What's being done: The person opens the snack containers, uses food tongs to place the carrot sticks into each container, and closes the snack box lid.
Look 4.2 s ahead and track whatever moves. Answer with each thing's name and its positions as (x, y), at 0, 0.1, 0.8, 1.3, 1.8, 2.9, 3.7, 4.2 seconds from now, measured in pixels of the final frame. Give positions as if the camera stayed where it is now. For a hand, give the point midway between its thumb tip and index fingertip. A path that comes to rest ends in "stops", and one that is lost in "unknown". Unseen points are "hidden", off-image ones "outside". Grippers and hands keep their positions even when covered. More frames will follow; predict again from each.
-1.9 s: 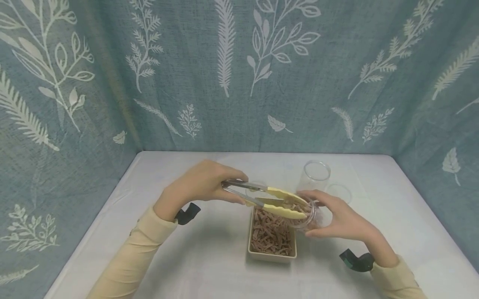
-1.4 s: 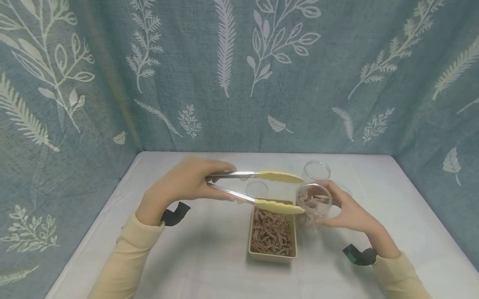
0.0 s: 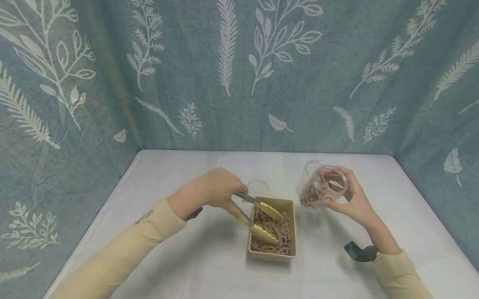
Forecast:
metal tongs with yellow tips: (253, 214) (252, 216) (253, 216) (251, 211) (244, 199) (260, 194) (257, 192) (246, 194)
clear plastic jar: (322, 188) (322, 188) (321, 189) (320, 195) (313, 203) (312, 210) (311, 204) (320, 194)
left hand: (231, 209) (232, 209) (228, 212) (223, 209) (217, 195) (234, 190) (230, 194) (220, 192)
right hand: (315, 184) (315, 183) (312, 186) (310, 190) (302, 198) (292, 206) (299, 200) (311, 189)

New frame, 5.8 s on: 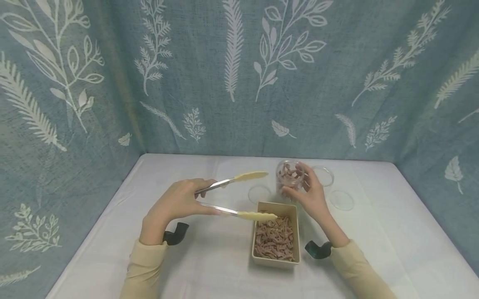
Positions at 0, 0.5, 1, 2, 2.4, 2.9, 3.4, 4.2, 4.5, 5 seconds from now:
metal tongs with yellow tips: (234, 197) (230, 194) (228, 194) (229, 197) (231, 198) (232, 200) (236, 203) (246, 215) (250, 218) (255, 218)
clear plastic jar: (289, 179) (284, 184) stops
clear plastic jar: (322, 180) (322, 180) (322, 180) (322, 180) (322, 180) (322, 180) (322, 180) (317, 183) (322, 183) (337, 176)
left hand: (210, 197) (206, 196) (204, 196) (207, 198) (209, 200) (210, 200) (212, 202) (224, 210) (226, 212) (233, 210)
right hand: (280, 175) (275, 180) (273, 181) (280, 181) (285, 183) (313, 177) (321, 177) (307, 178) (313, 175) (325, 168)

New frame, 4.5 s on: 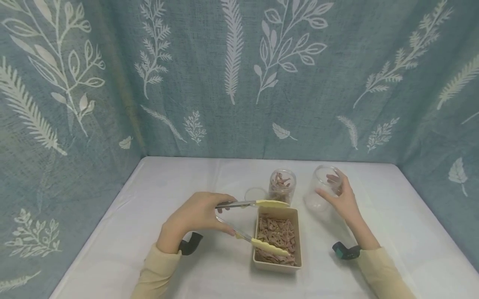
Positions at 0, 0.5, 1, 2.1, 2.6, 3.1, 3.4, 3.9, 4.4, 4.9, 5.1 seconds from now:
metal tongs with yellow tips: (251, 221) (256, 221) (259, 218) (258, 225) (258, 230) (258, 231) (257, 232) (256, 230) (255, 230) (254, 226) (254, 226)
clear plastic jar: (322, 188) (335, 182) (335, 181) (332, 176) (331, 177) (332, 177) (332, 178) (330, 178) (331, 179) (328, 189) (326, 194)
left hand: (227, 215) (233, 213) (239, 208) (241, 222) (242, 226) (240, 229) (240, 229) (237, 228) (234, 227) (228, 224) (227, 223)
right hand: (314, 177) (326, 171) (325, 171) (320, 170) (319, 170) (319, 171) (319, 171) (319, 171) (318, 173) (312, 184) (310, 189)

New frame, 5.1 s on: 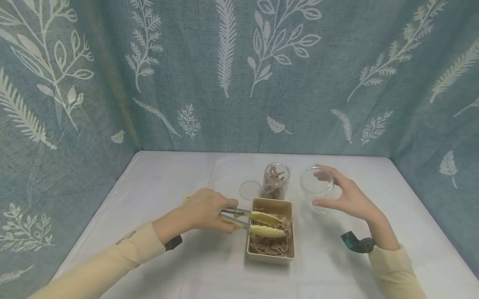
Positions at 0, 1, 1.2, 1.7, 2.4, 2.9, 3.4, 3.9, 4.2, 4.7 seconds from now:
metal tongs with yellow tips: (247, 219) (236, 209) (239, 208) (244, 207) (251, 205) (247, 200) (242, 208) (248, 215) (249, 217) (250, 220)
clear plastic jar: (317, 188) (305, 210) (301, 212) (298, 211) (298, 211) (301, 207) (315, 194) (319, 192) (323, 193) (326, 192)
left hand: (221, 217) (210, 213) (212, 212) (218, 210) (226, 207) (221, 202) (215, 207) (227, 212) (231, 215) (230, 217)
right hand: (303, 182) (287, 207) (284, 209) (279, 208) (278, 209) (285, 204) (301, 191) (305, 188) (310, 187) (313, 186)

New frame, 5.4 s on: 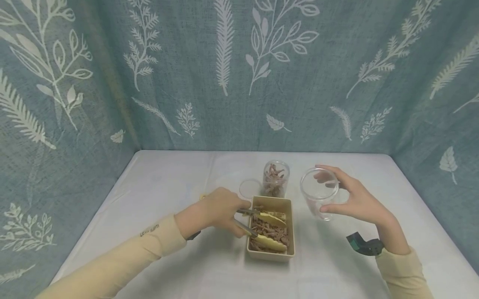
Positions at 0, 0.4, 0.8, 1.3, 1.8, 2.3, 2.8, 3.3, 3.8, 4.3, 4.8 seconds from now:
metal tongs with yellow tips: (250, 222) (249, 223) (249, 221) (248, 219) (246, 211) (241, 201) (249, 199) (254, 201) (251, 198) (243, 202) (242, 206)
clear plastic jar: (320, 192) (318, 191) (319, 192) (320, 192) (317, 194) (312, 201) (303, 209) (302, 211) (302, 208) (308, 199) (310, 197)
left hand: (233, 222) (233, 222) (233, 219) (227, 218) (220, 212) (214, 204) (219, 202) (225, 203) (224, 201) (216, 203) (216, 202)
right hand: (307, 186) (306, 186) (307, 186) (308, 186) (303, 190) (296, 196) (284, 207) (283, 208) (285, 206) (293, 197) (295, 194)

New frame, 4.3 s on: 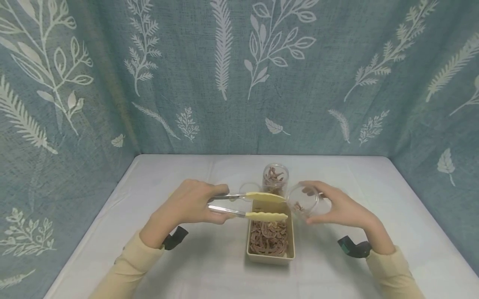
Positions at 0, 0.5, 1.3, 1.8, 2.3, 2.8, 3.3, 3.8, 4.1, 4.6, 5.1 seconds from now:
metal tongs with yellow tips: (242, 205) (241, 209) (254, 204) (259, 202) (263, 205) (260, 209) (258, 211) (257, 209) (254, 208) (249, 199) (252, 191)
clear plastic jar: (308, 202) (309, 200) (308, 199) (307, 199) (308, 198) (308, 198) (309, 197) (310, 197) (309, 197) (309, 205) (302, 210)
left hand: (216, 207) (216, 205) (237, 192) (245, 191) (253, 195) (249, 197) (245, 200) (242, 200) (237, 198) (229, 190) (229, 183)

